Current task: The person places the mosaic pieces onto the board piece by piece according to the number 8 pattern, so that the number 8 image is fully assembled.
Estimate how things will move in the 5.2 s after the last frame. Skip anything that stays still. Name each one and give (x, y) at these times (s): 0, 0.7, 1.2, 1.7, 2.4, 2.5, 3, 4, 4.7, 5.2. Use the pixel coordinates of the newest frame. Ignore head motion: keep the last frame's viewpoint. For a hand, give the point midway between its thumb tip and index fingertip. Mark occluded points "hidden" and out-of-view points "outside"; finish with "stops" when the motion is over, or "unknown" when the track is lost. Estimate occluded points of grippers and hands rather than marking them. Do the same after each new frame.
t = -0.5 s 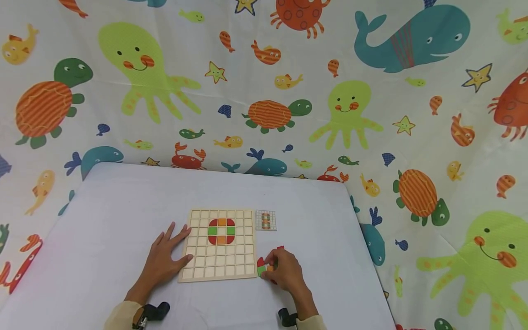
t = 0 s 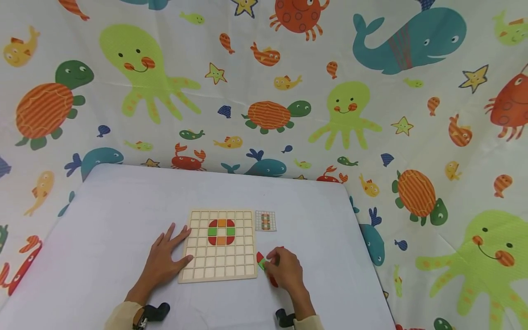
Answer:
green square tile: (263, 264) (266, 256) (264, 247) (243, 234) (224, 245) (222, 248) (219, 252) (228, 250) (212, 258) (209, 262)
right hand: (261, 265) (260, 259) (258, 248) (240, 235) (221, 243) (219, 245) (215, 251) (224, 248) (208, 257) (206, 259)

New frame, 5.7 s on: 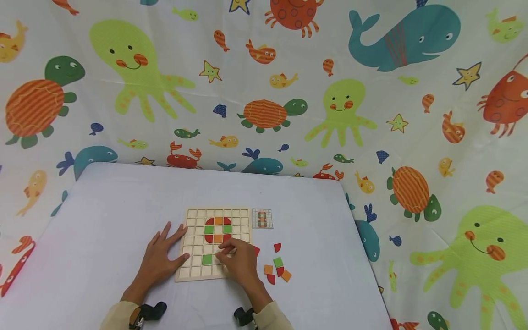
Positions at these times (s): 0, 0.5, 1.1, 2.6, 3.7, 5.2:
red quarter-circle tile: (257, 250) (257, 250) (256, 250) (244, 251) (208, 250) (209, 250)
right hand: (212, 252) (247, 248) (253, 253) (237, 249) (202, 248) (259, 253)

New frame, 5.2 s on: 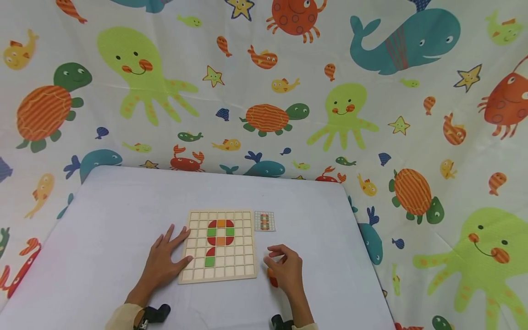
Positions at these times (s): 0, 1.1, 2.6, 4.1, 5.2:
orange square tile: (271, 272) (265, 270) (222, 249) stops
right hand: (261, 255) (262, 270) (218, 249) (270, 241) (269, 249)

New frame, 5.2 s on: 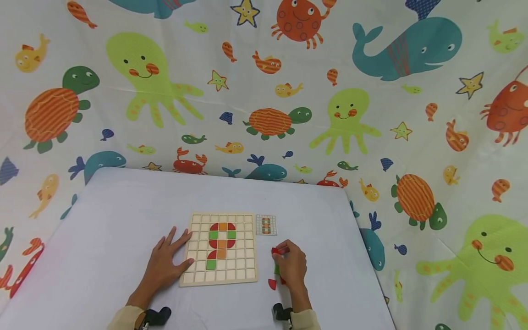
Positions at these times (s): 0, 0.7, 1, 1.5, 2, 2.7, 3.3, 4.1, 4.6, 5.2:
red quarter-circle tile: (276, 251) (242, 250) (235, 251) (230, 253) stops
right hand: (270, 252) (237, 251) (230, 253) (225, 256) (226, 253) (262, 257) (278, 267) (267, 283) (270, 279) (274, 269)

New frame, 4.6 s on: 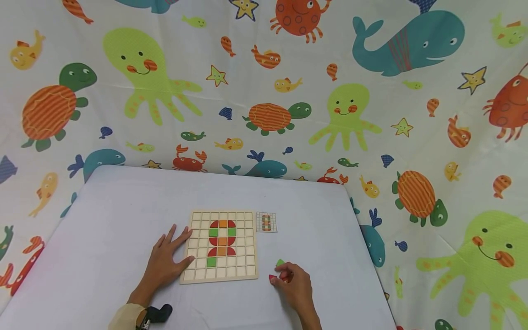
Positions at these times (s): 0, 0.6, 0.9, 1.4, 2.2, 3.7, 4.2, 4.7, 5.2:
green square tile: (280, 263) (280, 264) (273, 265) (244, 262) (231, 261) stops
red quarter-circle tile: (283, 275) (283, 275) (283, 275) (283, 275) (283, 275) (287, 267) (275, 267) (240, 266) (216, 271)
right hand: (270, 276) (274, 266) (268, 266) (240, 262) (227, 259) (281, 270) (272, 268) (237, 266) (211, 271)

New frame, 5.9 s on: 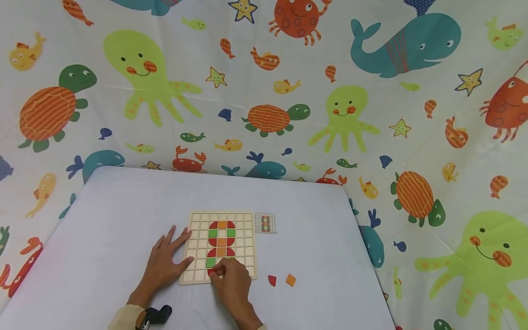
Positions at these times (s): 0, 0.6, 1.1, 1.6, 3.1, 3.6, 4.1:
orange square tile: (290, 280) (290, 280) (290, 280) (290, 280) (225, 274) (221, 272) (220, 273)
right hand: (206, 273) (208, 270) (258, 270) (288, 279) (222, 274) (217, 272) (228, 270)

